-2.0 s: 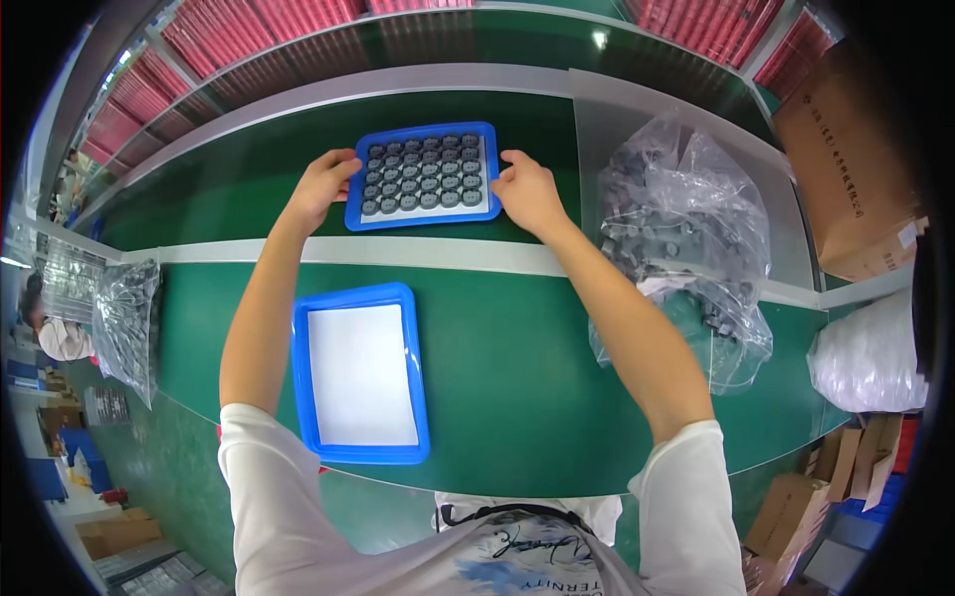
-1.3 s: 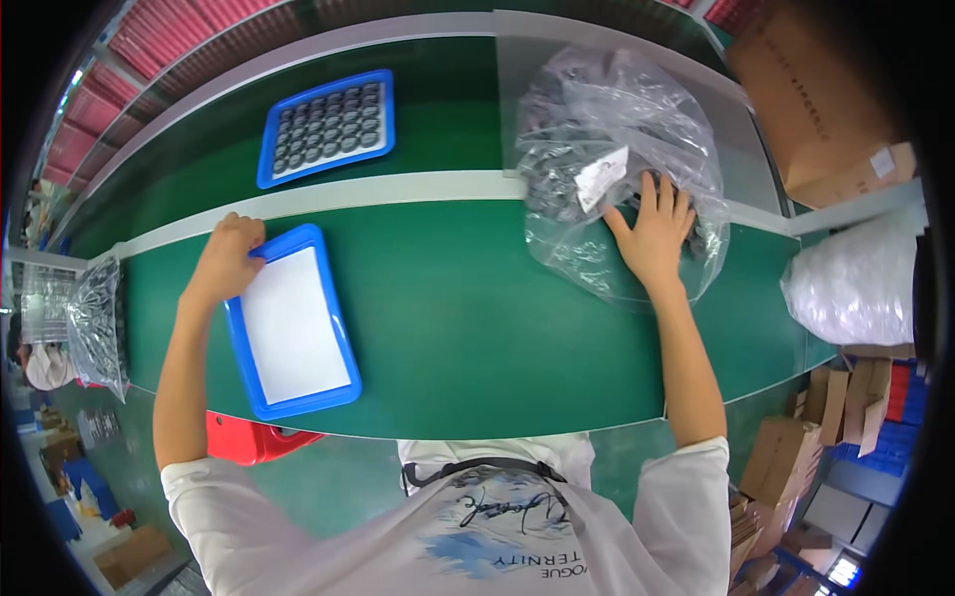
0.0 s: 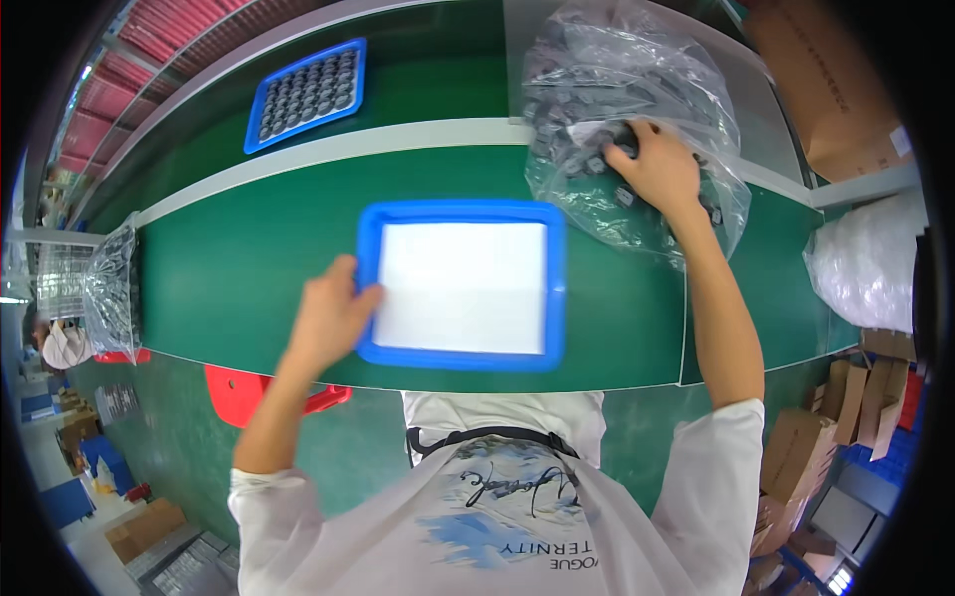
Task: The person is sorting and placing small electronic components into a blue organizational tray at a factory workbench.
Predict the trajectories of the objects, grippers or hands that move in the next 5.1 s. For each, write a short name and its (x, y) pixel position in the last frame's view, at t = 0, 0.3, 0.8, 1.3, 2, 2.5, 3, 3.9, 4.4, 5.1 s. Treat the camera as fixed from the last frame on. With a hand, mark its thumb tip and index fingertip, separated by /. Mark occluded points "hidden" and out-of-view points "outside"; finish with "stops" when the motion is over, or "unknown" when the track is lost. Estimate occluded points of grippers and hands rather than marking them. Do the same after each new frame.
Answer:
blue tray with white liner: (461, 285) (536, 318) stops
clear plastic bag of components: (633, 131) (633, 131) (662, 130) (640, 120) (623, 123) (637, 140) (621, 164) stops
handful of gray components: (622, 145) (659, 146) (576, 310) (565, 305) (550, 320) (575, 315) (575, 315) (575, 315) hidden hidden
left hand: (374, 290)/(356, 275) (450, 294)/(434, 265) (604, 186)/(596, 170) (566, 196)/(570, 176) (542, 183)/(557, 158) (553, 136)/(572, 87) (568, 149)/(582, 129) (482, 318)/(505, 305) (474, 309)/(486, 298) (469, 291)/(467, 273)
right hand: (616, 152)/(635, 120) (648, 157)/(656, 131) (580, 343)/(574, 293) (566, 284)/(570, 279) (544, 310)/(558, 290) (566, 251)/(576, 231) (618, 173)/(624, 138) (573, 212)/(575, 189) (522, 332)/(514, 297) (526, 283)/(512, 265)

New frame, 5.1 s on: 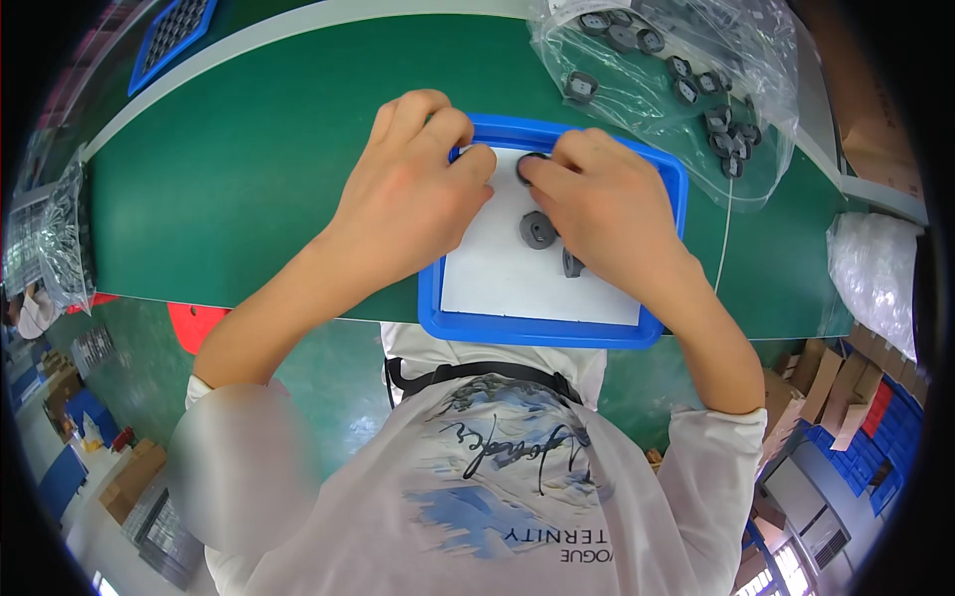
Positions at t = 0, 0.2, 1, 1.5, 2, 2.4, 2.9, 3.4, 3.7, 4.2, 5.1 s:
small gray component: (531, 168) (506, 162) (510, 154) stops
small gray component: hidden hidden hidden hidden (481, 246) (472, 211) (477, 179) (467, 183) stops
small gray component: hidden hidden (568, 226) (524, 203) (526, 194) (525, 207) (508, 185) stops
small gray component: hidden hidden hidden hidden hidden hidden hidden hidden (492, 263) (471, 231) (467, 215)
small gray component: hidden hidden hidden hidden hidden hidden hidden (599, 264) (544, 272) (520, 249) (503, 216)
left hand: (470, 194)/(470, 171) (458, 188)/(457, 170) (519, 250)/(536, 215) (485, 261)/(486, 237) (464, 259)/(470, 240) (461, 250)/(469, 224) (458, 208)/(471, 187) (554, 291)/(558, 269) (473, 265)/(486, 240) (449, 260)/(468, 234) (452, 246)/(464, 223)
right hand: (545, 191)/(530, 167) (528, 184)/(517, 171) (566, 235)/(570, 204) (539, 228)/(546, 214) (542, 223)/(545, 210) (542, 232)/(548, 222) (526, 213)/(533, 204) (608, 283)/(589, 245) (558, 275)/(549, 260) (524, 271)/(531, 247) (525, 252)/(516, 231)

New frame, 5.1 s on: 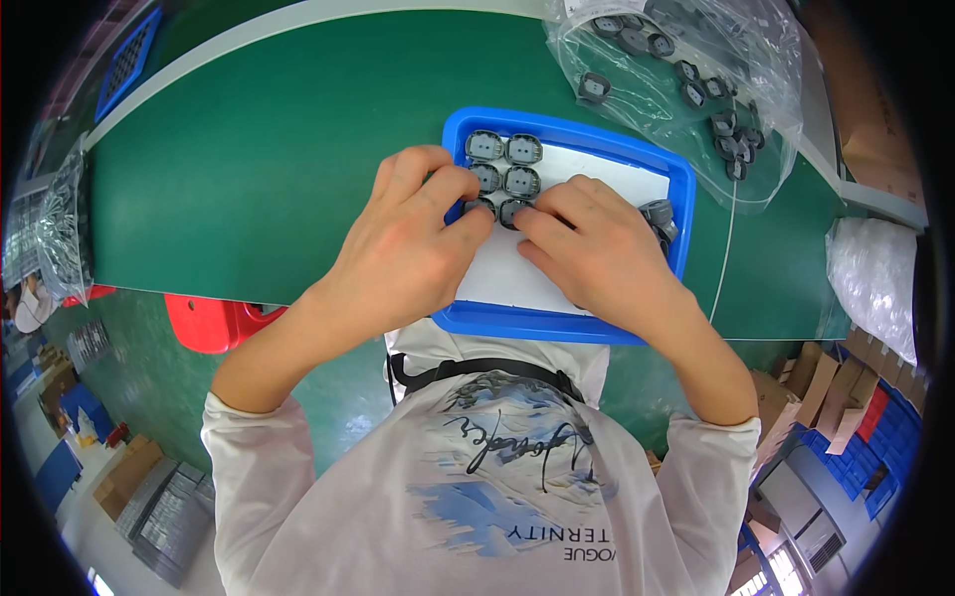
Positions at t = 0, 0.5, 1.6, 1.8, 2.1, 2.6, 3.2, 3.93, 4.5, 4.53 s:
small gray component: hidden (574, 212) (485, 248) (484, 250) (482, 241) hidden hidden (471, 243) stops
small gray component: hidden hidden hidden hidden hidden (634, 249) (630, 192) (597, 168) stops
left hand: (463, 241)/(476, 219) (547, 250)/(583, 226) (464, 284)/(468, 261) (461, 283)/(467, 257) (464, 274)/(477, 249) (561, 241)/(581, 217) (544, 180)/(570, 158) (546, 170)/(559, 162) (536, 174)/(567, 156) (541, 169)/(571, 151)
right hand: (535, 249)/(527, 228) (609, 250)/(610, 204) (547, 285)/(531, 269) (537, 272)/(528, 256) (553, 275)/(550, 240) (607, 249)/(620, 210) (617, 201)/(633, 181) (590, 189)/(597, 172) (599, 192)/(586, 172) (606, 194)/(597, 171)

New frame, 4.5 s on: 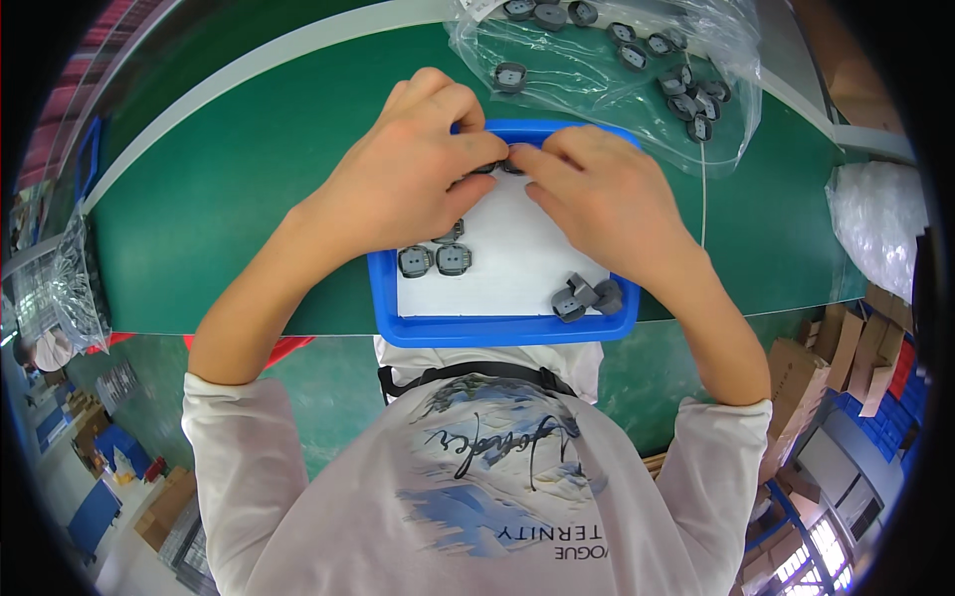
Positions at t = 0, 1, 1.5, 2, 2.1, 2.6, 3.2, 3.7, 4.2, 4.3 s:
small gray component: hidden hidden (561, 201) (553, 159) stops
small gray component: hidden (577, 245) (595, 197) (586, 163) stops
small gray component: hidden (541, 290) (541, 290) (541, 290) (541, 290) (502, 224) (500, 226) (479, 191) stops
small gray component: hidden (575, 294) (575, 294) (575, 294) (575, 294) (557, 234) (552, 236) (514, 196) stops
left hand: (472, 175)/(496, 150) (509, 222)/(532, 208) (533, 226)/(532, 218) (541, 192)/(538, 178) (541, 238)/(542, 213) (504, 256)/(523, 231) (482, 255)/(494, 232) (465, 218)/(465, 210) (478, 212)/(486, 192) (549, 171)/(571, 146)
right hand: (547, 187)/(532, 164) (590, 261)/(572, 234) (611, 212)/(607, 191) (601, 192)/(597, 171) (604, 223)/(606, 192) (571, 243)/(566, 223) (561, 258)/(559, 247) (531, 221)/(526, 205) (548, 211)/(541, 197) (630, 147)/(631, 119)

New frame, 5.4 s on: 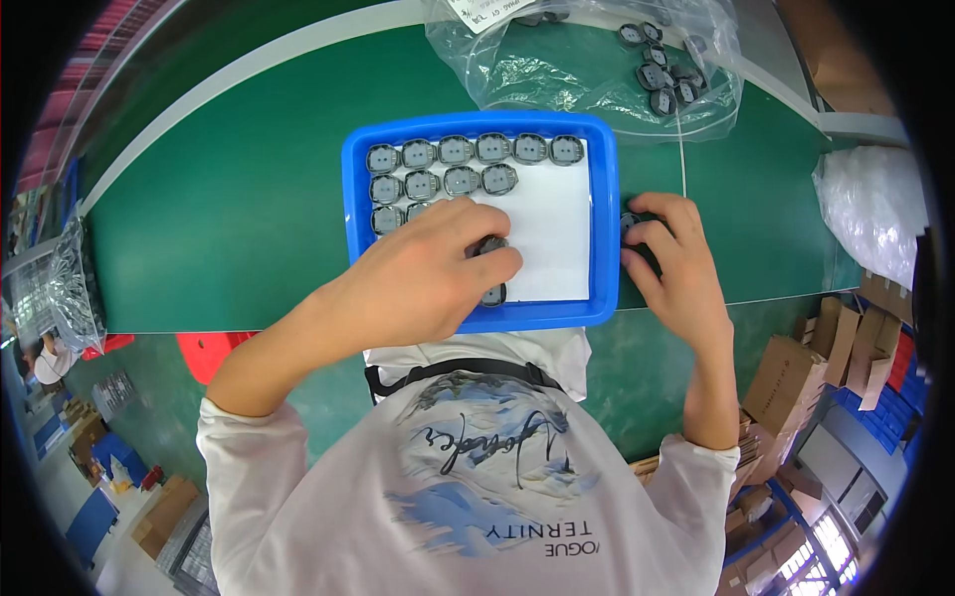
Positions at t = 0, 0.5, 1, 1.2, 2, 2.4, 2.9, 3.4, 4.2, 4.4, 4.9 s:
small gray component: (489, 247) (535, 181) stops
small gray component: (631, 225) (642, 227) (569, 191) (567, 180) stops
small gray component: (492, 292) (492, 292) (492, 292) (492, 292) (492, 292) (492, 292) (482, 256) (471, 222) (463, 216) stops
small gray component: hidden hidden hidden hidden (668, 116) (706, 146) (670, 207) (657, 215) (498, 213) stops
small gray component: hidden hidden hidden hidden hidden hidden hidden hidden hidden (550, 12) (494, 29)
small gray component: hidden hidden hidden hidden hidden hidden hidden hidden hidden (654, 117) (692, 121)
left hand: (473, 279)/(508, 265) (522, 214)/(548, 194) (519, 200)/(543, 182) (511, 200)/(539, 165) (460, 204)/(504, 145) (441, 217)/(470, 161) (486, 284)/(500, 265) (463, 250)/(468, 237) (493, 204)/(503, 179) (541, 52)/(545, 34) (492, 50)/(490, 26)
right hand: (629, 251)/(640, 241) (643, 249)/(654, 232) (584, 218)/(587, 213) (584, 205)/(584, 199) (646, 118)/(660, 108) (672, 131)/(686, 130) (670, 228)/(679, 212) (654, 241)/(663, 225) (582, 176)/(585, 153) (653, 114)/(658, 93) (698, 130)/(694, 101)

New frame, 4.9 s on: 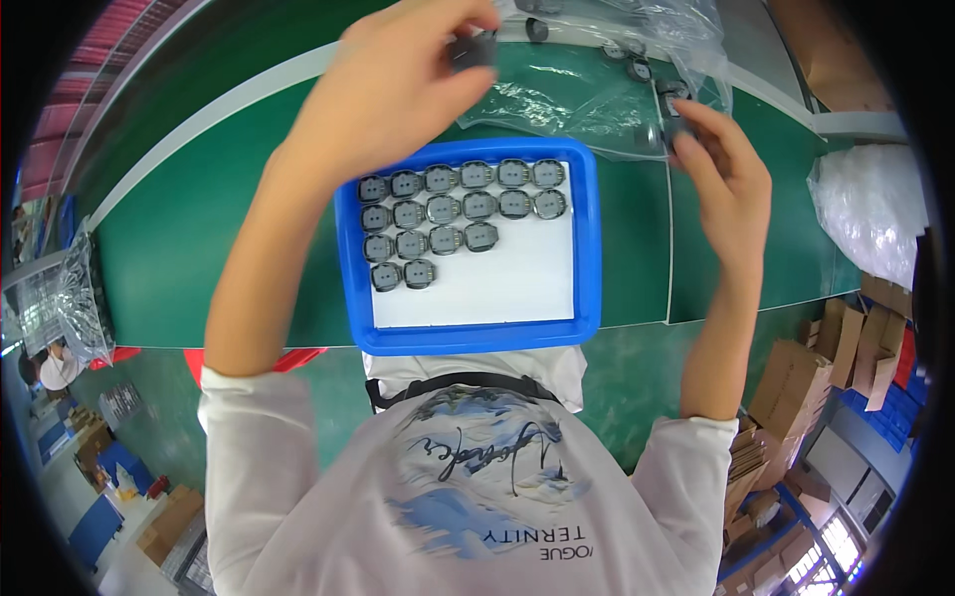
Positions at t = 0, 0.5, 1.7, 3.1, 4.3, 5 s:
small gray component: (472, 52) (310, 237) (519, 246) (507, 238) stops
small gray component: (676, 131) (698, 179) (552, 237) (542, 236) stops
small gray component: hidden hidden (687, 250) hidden (640, 227) (661, 247)
left hand: (465, 77)/(464, 51) (318, 261)/(312, 238) (494, 284)/(507, 262) (299, 189)/(286, 181) (302, 222)/(295, 210) (308, 225)/(301, 223)
right hand: (680, 141)/(675, 111) (697, 181)/(702, 169) (574, 259)/(567, 248) (634, 244)/(639, 222) (657, 243)/(652, 230) (655, 251)/(652, 230)

